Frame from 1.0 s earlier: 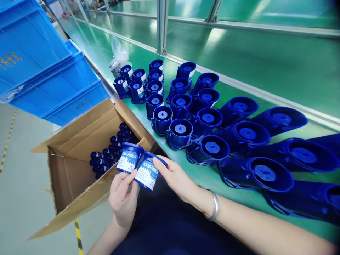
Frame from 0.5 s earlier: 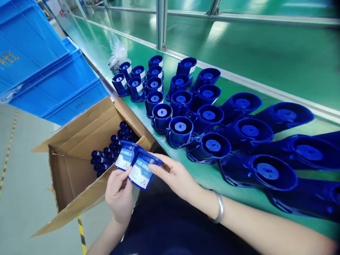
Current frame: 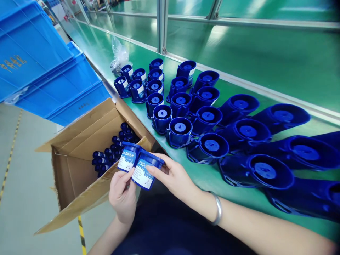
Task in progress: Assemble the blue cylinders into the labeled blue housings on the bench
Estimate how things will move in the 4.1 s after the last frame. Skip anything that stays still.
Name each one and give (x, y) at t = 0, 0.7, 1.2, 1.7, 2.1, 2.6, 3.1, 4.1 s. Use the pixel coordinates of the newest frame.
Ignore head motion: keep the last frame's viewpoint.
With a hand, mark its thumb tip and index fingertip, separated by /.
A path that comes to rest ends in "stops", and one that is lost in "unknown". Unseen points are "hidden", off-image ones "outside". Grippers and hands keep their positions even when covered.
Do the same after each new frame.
labeled blue housing: (129, 157) (130, 157) (131, 156) (131, 155) (131, 154) (131, 153) (134, 151) (131, 155)
labeled blue housing: (147, 170) (149, 169) (149, 170) (149, 168) (148, 168) (148, 168) (151, 166) (151, 176)
left hand: (134, 176)/(135, 169) (136, 176)/(137, 170) (137, 176)/(138, 169) (137, 175)/(138, 168) (135, 174)/(137, 167) (135, 173)/(137, 167) (138, 171)/(140, 165) (133, 181)/(134, 170)
right hand: (147, 168)/(146, 157) (151, 161)/(148, 157) (145, 180)/(151, 156) (147, 170)/(149, 155) (151, 164)/(148, 154) (149, 175)/(147, 152) (149, 174)/(149, 148) (150, 186)/(147, 149)

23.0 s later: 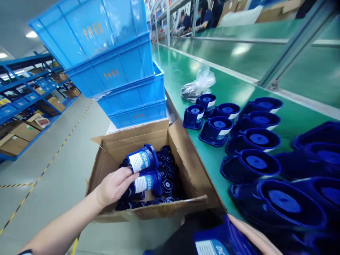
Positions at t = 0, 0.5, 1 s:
labeled blue housing: (142, 160) (150, 179) (149, 184)
labeled blue housing: (146, 183) (164, 221) (162, 226)
left hand: (129, 181)/(140, 175) (134, 210)/(146, 208) (133, 219)/(147, 214)

